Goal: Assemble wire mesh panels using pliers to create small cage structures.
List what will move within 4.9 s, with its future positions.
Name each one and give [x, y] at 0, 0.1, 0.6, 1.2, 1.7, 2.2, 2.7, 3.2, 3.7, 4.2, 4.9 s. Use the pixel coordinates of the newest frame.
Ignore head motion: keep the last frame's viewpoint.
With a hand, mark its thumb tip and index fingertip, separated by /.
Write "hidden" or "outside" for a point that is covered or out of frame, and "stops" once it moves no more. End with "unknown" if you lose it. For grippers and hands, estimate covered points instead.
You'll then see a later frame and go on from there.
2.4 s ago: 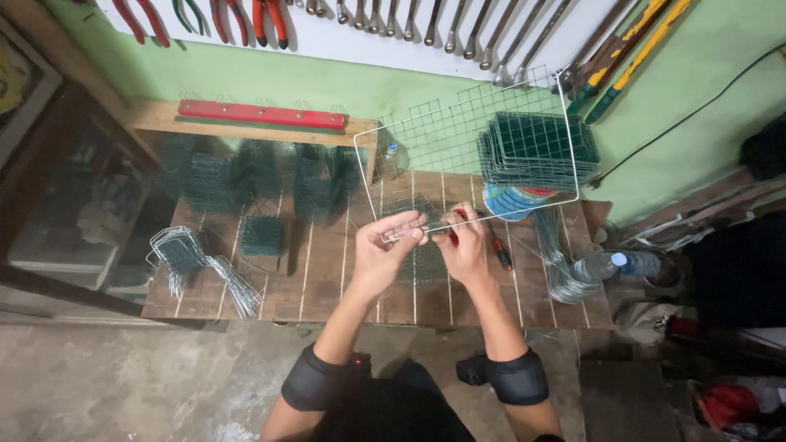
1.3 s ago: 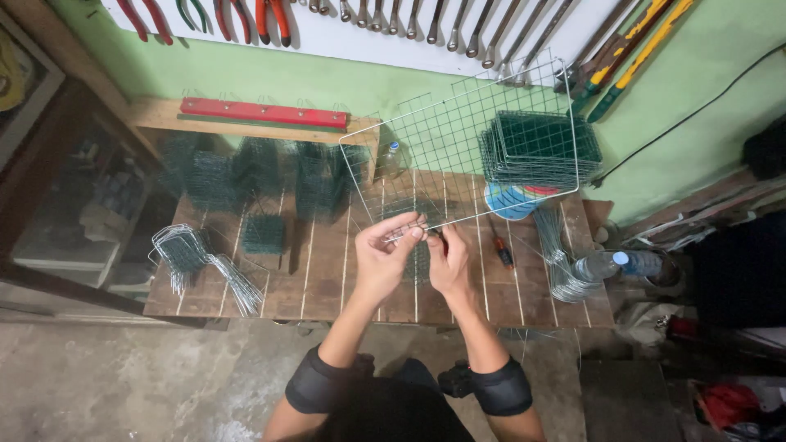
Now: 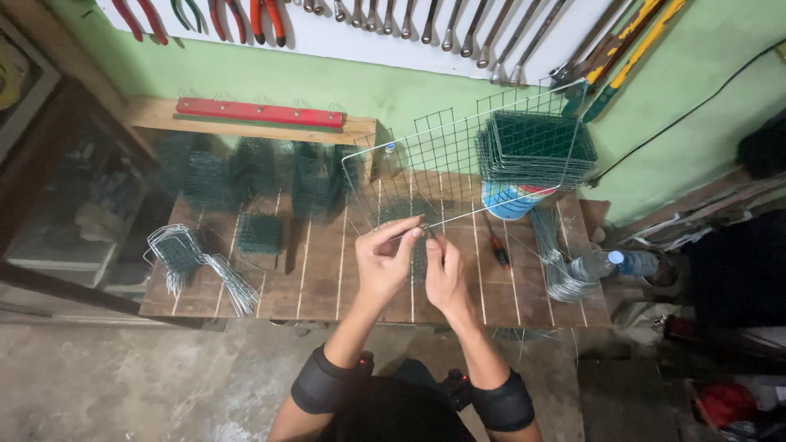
green wire mesh panel with silver wire frame: [464, 166] [464, 169] [434, 160] [427, 162] [456, 171] [473, 183] [488, 193] [494, 193] [493, 194] [492, 194] [476, 204]
red-handled pliers: [431, 238] [430, 239] [410, 220] [459, 254] [511, 237] [539, 237] [559, 234] [559, 235] [563, 233] [568, 232] [556, 241]
left hand: [417, 231]/[419, 217] [416, 231]/[419, 218] [401, 213]/[402, 201] [390, 209]/[383, 184] [406, 215]/[397, 187] [423, 223]/[382, 179] [415, 218]/[415, 201] [428, 224]/[424, 198] [423, 225]/[420, 204] [419, 226]/[416, 208] [395, 202]/[398, 197]
right hand: [433, 242]/[429, 235] [431, 242]/[425, 238] [413, 222]/[404, 243] [455, 229]/[455, 226] [509, 219]/[505, 221] [542, 217]/[531, 219] [561, 212]/[553, 216] [562, 212]/[553, 215] [565, 212]/[554, 213] [571, 211]/[558, 213] [551, 225]/[545, 223]

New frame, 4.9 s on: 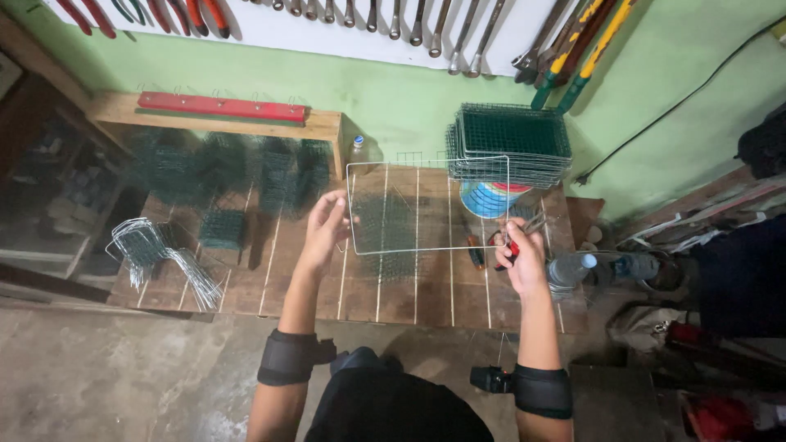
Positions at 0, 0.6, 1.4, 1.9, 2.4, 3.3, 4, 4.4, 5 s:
green wire mesh panel with silver wire frame: [430, 203] [439, 206] [440, 216] [437, 219] [432, 223] [423, 221] [424, 207] [417, 201] [409, 187]
red-handled pliers: [517, 242] [521, 241] [522, 245] [520, 246] [515, 247] [510, 242] [504, 237] [495, 229] [492, 223]
left hand: [343, 201]/[349, 196] [362, 206]/[374, 204] [351, 195]/[365, 181] [350, 194]/[363, 185] [342, 196]/[357, 192] [339, 195]/[340, 199] [331, 181]/[344, 172] [332, 185]/[331, 162] [322, 168]/[322, 143]
right hand: [511, 225]/[506, 223] [515, 223]/[509, 225] [517, 226]/[510, 227] [513, 228]/[506, 231] [509, 229]/[501, 231] [505, 225]/[497, 226] [500, 218]/[498, 221] [494, 211]/[491, 215] [488, 206]/[482, 204]

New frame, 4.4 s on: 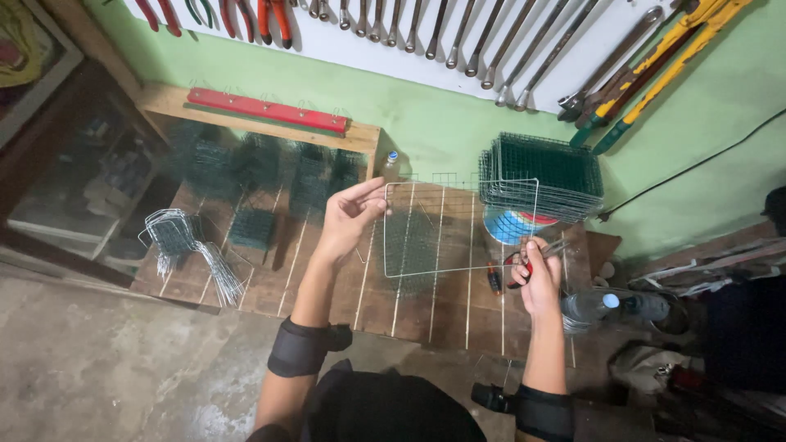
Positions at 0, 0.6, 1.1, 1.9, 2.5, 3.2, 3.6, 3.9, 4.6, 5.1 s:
green wire mesh panel with silver wire frame: [459, 226] [453, 212] [444, 209] [413, 214] [425, 207] [419, 190] [425, 193] [435, 196] [430, 204] [414, 155]
red-handled pliers: [531, 260] [529, 254] [520, 257] [491, 261] [509, 250] [457, 263] [453, 261] [456, 261] [459, 266] [475, 233]
left hand: [382, 203]/[383, 180] [375, 185]/[375, 161] [365, 205]/[364, 175] [335, 209]/[333, 186] [345, 222]/[343, 199] [339, 214]/[334, 191] [343, 216]/[338, 187] [351, 229]/[348, 199] [356, 247]/[353, 221] [391, 245]/[382, 220]
right hand: [531, 243]/[527, 246] [527, 237]/[521, 235] [518, 240]/[516, 238] [480, 246]/[475, 240] [507, 235]/[506, 215] [453, 245]/[449, 229] [450, 241]/[444, 239] [454, 244]/[449, 241] [455, 249]/[450, 246] [460, 228]/[483, 201]

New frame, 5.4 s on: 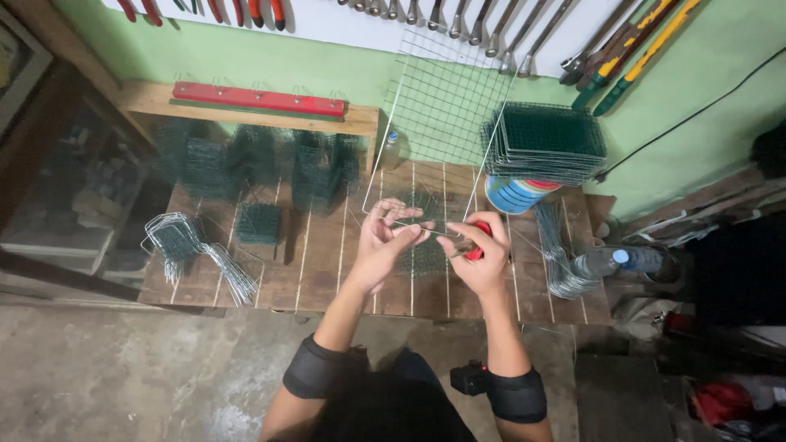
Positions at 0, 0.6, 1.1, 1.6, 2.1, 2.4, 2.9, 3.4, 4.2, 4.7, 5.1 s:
green wire mesh panel with silver wire frame: [440, 129] [413, 138] [420, 131] [427, 126] [420, 131] [430, 130] [421, 122] [401, 123] [401, 122] [426, 142] [418, 140]
red-handled pliers: [474, 242] [463, 247] [455, 251] [453, 251] [457, 250] [471, 242] [468, 238] [434, 238] [431, 235] [460, 226] [456, 230]
right hand: [441, 241]/[453, 224] [439, 237]/[444, 231] [432, 242]/[437, 235] [429, 239]/[438, 230] [432, 241]/[439, 230] [438, 235]/[463, 223] [448, 229]/[469, 215] [435, 241]/[422, 242] [433, 236]/[429, 233] [439, 232]/[451, 215] [438, 231]/[447, 223]

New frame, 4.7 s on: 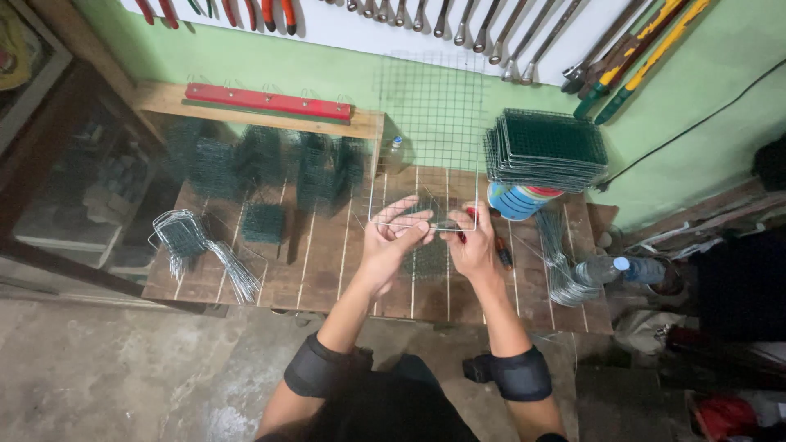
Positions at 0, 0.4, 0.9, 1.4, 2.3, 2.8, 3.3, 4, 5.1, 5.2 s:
green wire mesh panel with silver wire frame: [427, 141] [420, 139] [394, 125] [408, 118] [442, 162] [437, 138] [443, 134] [441, 126] [444, 131] [449, 130]
red-handled pliers: [461, 225] [456, 228] [440, 236] [446, 237] [467, 242] [466, 249] [462, 248] [480, 233] [479, 241] [482, 241]
left hand: [423, 226]/[417, 200] [421, 225]/[414, 198] [419, 225]/[408, 200] [424, 225]/[416, 203] [430, 234]/[428, 207] [422, 235]/[420, 206] [413, 234]/[405, 208] [419, 232]/[414, 203] [405, 236]/[402, 201] [407, 235]/[404, 201]
right hand: [439, 230]/[452, 214] [439, 229]/[448, 222] [436, 233]/[439, 234] [440, 236]/[446, 245] [443, 239]/[458, 234] [466, 250]/[459, 238] [450, 235]/[441, 239] [463, 222]/[456, 228] [465, 228]/[459, 235] [467, 228]/[460, 234]

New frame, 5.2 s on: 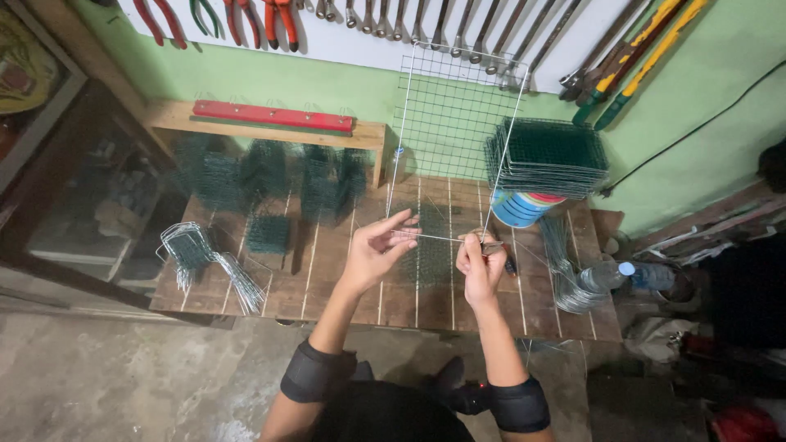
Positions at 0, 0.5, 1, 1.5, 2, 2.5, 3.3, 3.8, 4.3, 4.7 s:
green wire mesh panel with silver wire frame: [452, 140] [466, 133] [461, 134] [441, 130] [438, 125] [474, 143] [417, 120] [421, 116] [491, 176] [424, 132]
red-handled pliers: [486, 249] [493, 250] [496, 246] [446, 244] [438, 239] [434, 236] [434, 233] [432, 232] [430, 251] [431, 236]
left hand: [411, 244]/[409, 210] [422, 241]/[416, 207] [425, 234]/[423, 213] [419, 230]/[416, 201] [425, 231]/[419, 201] [421, 229]/[426, 214] [419, 223]/[411, 198] [422, 225]/[416, 201] [411, 234]/[424, 220] [420, 228]/[417, 209]
right hand: [471, 237]/[465, 243] [479, 236]/[471, 240] [483, 233]/[476, 241] [445, 248]/[438, 245] [438, 241]/[433, 235] [437, 236]/[428, 238] [434, 236]/[423, 233] [435, 232]/[422, 237] [435, 234]/[432, 260] [434, 239]/[427, 238]

